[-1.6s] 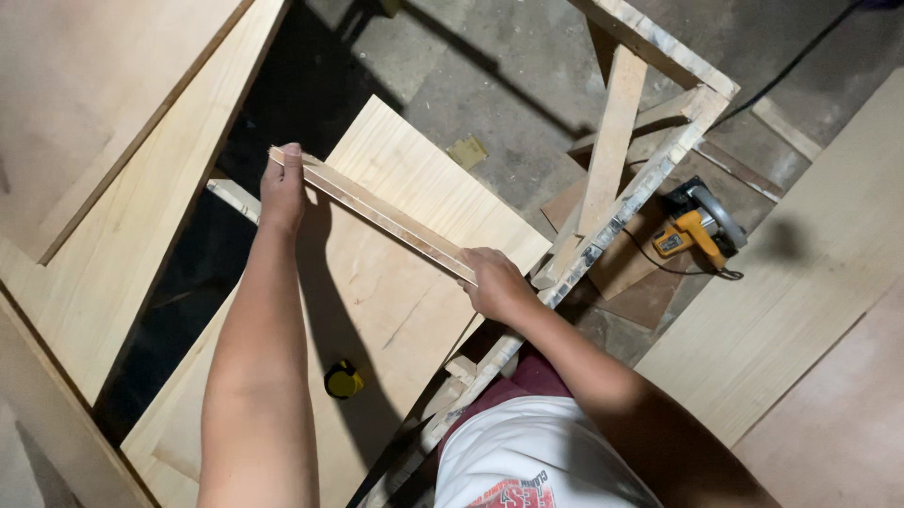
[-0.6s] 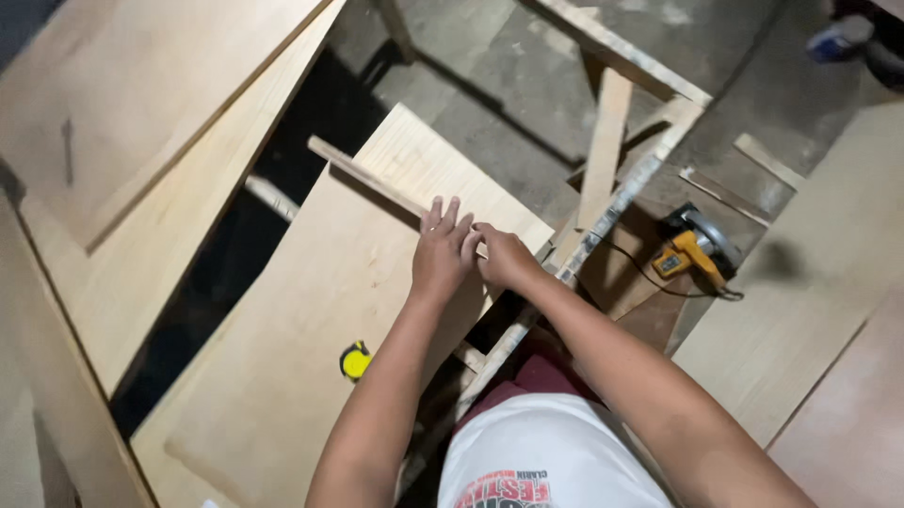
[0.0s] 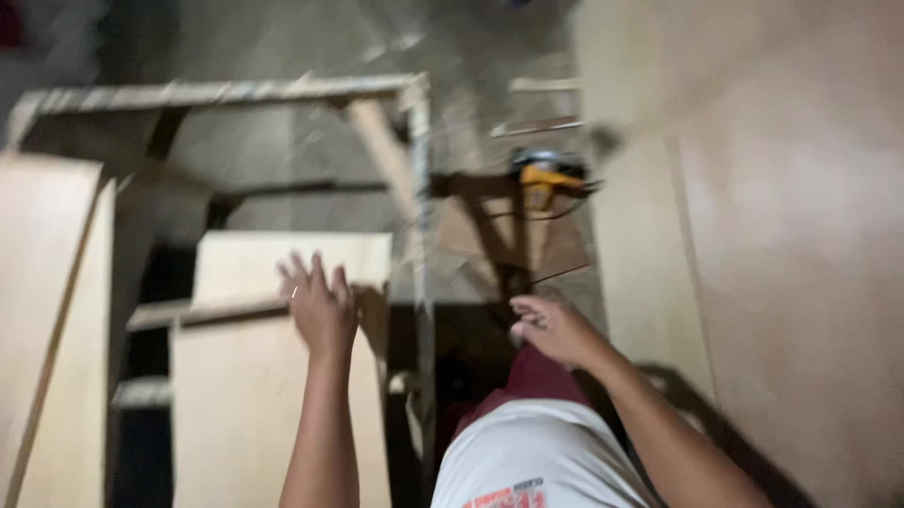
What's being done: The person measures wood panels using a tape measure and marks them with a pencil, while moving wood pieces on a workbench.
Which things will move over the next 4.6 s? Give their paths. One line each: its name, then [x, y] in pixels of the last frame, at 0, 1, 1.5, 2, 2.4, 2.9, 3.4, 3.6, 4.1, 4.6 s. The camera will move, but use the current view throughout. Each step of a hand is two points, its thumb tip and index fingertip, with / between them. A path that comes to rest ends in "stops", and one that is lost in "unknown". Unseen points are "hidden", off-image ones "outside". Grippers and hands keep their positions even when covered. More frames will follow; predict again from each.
narrow plywood strip: [237, 310] [259, 318] [270, 322] [270, 322] [270, 322] [270, 322] [253, 311] [240, 298] [249, 320] [252, 323]
green pencil: hidden hidden hidden outside outside [600, 297] [409, 338] [392, 323] [396, 340] [390, 343]
left hand: [340, 271]/[315, 254] [824, 441]/[816, 427] [724, 387]/[721, 370] [866, 470]/[889, 456] outside [524, 346]/[510, 318] [328, 294]/[292, 293] [334, 281]/[282, 280] [337, 310]/[283, 314] [340, 310]/[288, 315]
right hand: [516, 326]/[512, 302] outside unknown

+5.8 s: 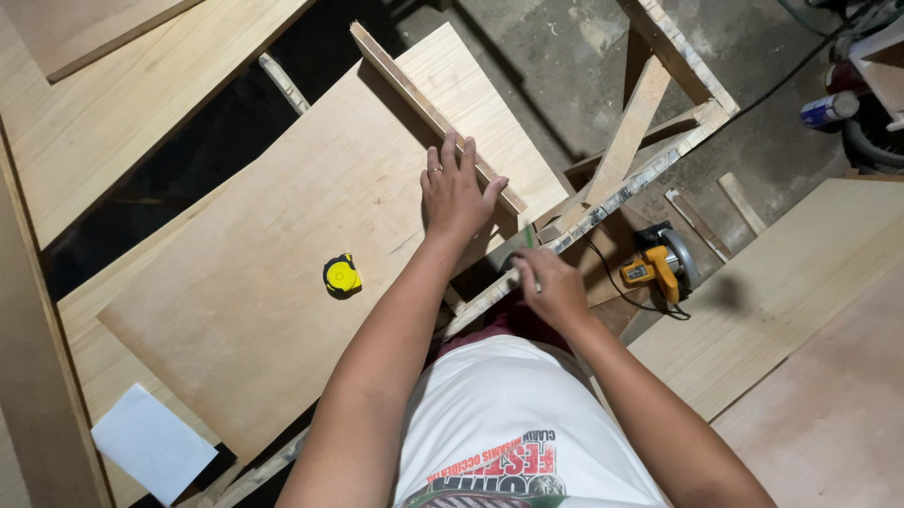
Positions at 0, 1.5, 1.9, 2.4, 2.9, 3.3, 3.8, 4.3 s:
narrow plywood strip: [436, 121] [442, 124] [449, 116] [457, 106] stops
green pencil: [533, 254] [531, 218] [535, 215] [535, 214] stops
left hand: [507, 180]/[469, 143] [438, 140]/[422, 149] [434, 137]/[418, 146] [435, 133]/[418, 144] stops
right hand: [519, 261]/[514, 253] [505, 233]/[505, 222] [506, 230]/[507, 219] [508, 227]/[506, 219] [509, 226]/[507, 216] stops

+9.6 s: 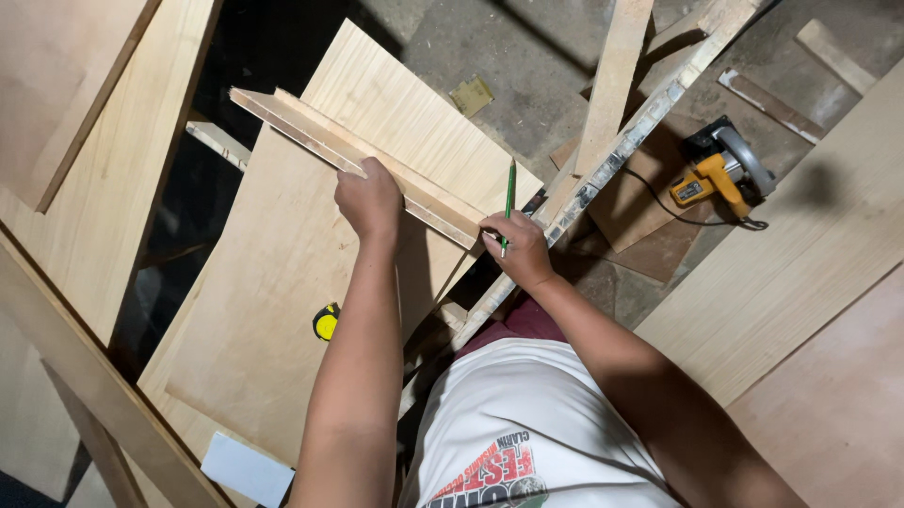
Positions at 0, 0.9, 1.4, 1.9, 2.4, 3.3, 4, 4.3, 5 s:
narrow plywood strip: [356, 165] [364, 158] [365, 154] [339, 222] [274, 333] [224, 371] stops
green pencil: [508, 206] [497, 299] [484, 273] [514, 347] [419, 349] [317, 341] [332, 463] [369, 409] [464, 267]
yellow and black tape measure: [328, 323] [328, 323] [328, 323] [328, 323] [328, 323] [331, 325] [365, 430] [403, 360] [485, 257]
left hand: [366, 163]/[362, 175] [373, 158]/[365, 166] [378, 159]/[366, 165] [324, 224]/[330, 216] [254, 341]/[247, 334] [267, 350]/[252, 350] [353, 444]/[354, 435] [305, 505]/[306, 496] [325, 477]/[322, 469]
right hand: [484, 232]/[478, 224] [486, 317]/[480, 305] [469, 294]/[470, 284] [487, 342]/[489, 331] [399, 353]/[413, 353] [314, 366]/[311, 327] [339, 490]/[340, 457] [389, 399]/[390, 375] [459, 291]/[457, 270]

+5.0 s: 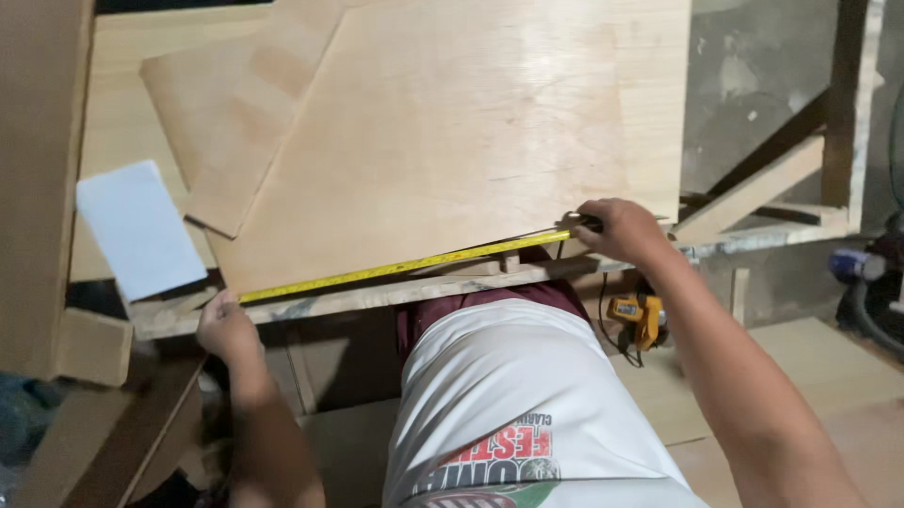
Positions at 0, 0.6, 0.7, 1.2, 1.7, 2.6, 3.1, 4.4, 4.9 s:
green pencil: [593, 220] [667, 201] [666, 199] [658, 197] [657, 195] [648, 195] [653, 192] [645, 197] [644, 195]
yellow and black tape measure: [588, 227] [629, 218] [626, 216] [609, 216] [613, 216] [614, 215] [626, 213] stops
left hand: [224, 297]/[223, 288] [375, 249]/[353, 242] [448, 245]/[442, 234] [576, 240]/[568, 242] [590, 214]/[593, 230] stops
right hand: [574, 234]/[576, 218] [630, 212]/[628, 203] [627, 212]/[625, 203] [625, 207]/[619, 204] [626, 206]/[618, 202] [621, 216]/[622, 196] [638, 223]/[635, 189] [633, 226]/[631, 198] [633, 223]/[629, 199]

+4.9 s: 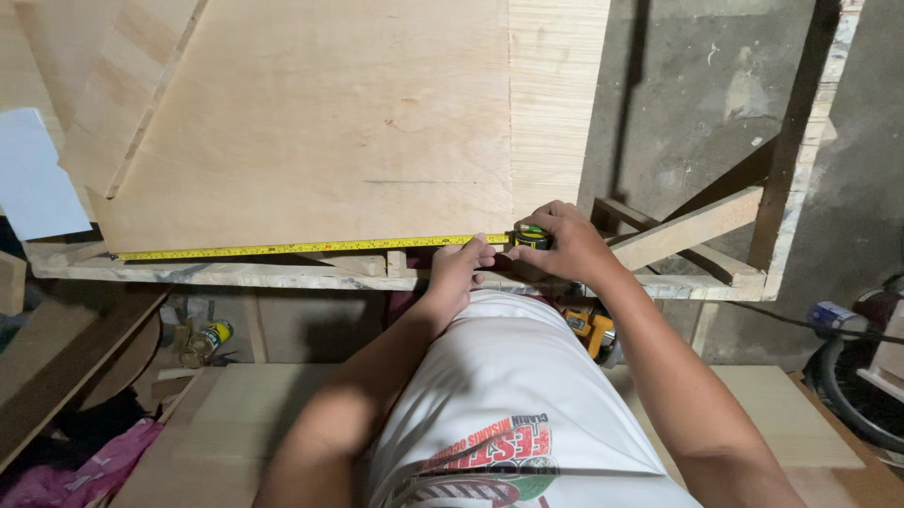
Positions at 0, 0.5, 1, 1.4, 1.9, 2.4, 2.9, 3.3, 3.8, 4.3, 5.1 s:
narrow plywood strip: [136, 79] [136, 79] [136, 79] [136, 79] [136, 79] [136, 79] [136, 79] [136, 79] [138, 58] [143, 54] outside
green pencil: [533, 227] [526, 228] [525, 219] [518, 230] [389, 253] [263, 250] [227, 239] [303, 177] [296, 229] [185, 188] [141, 203]
yellow and black tape measure: [530, 238] [528, 238] [527, 233] [519, 243] [398, 262] [282, 260] [233, 264] [183, 256] hidden hidden hidden
left hand: [485, 235]/[492, 251] [486, 235]/[493, 250] [487, 235]/[494, 249] [357, 241]/[363, 244] [288, 244]/[295, 248] [257, 247]/[274, 247] [225, 216]/[254, 225] [174, 227]/[189, 225] [145, 160]/[104, 115] [157, 157]/[95, 107] outside
right hand: [514, 255]/[520, 228] [513, 254]/[517, 225] [515, 254]/[520, 225] [504, 269]/[504, 237] [376, 293]/[377, 263] [245, 294]/[261, 253] [204, 250]/[207, 238] [283, 185]/[281, 181] [279, 237]/[278, 231] [160, 187]/[168, 184] [117, 211]/[132, 209]

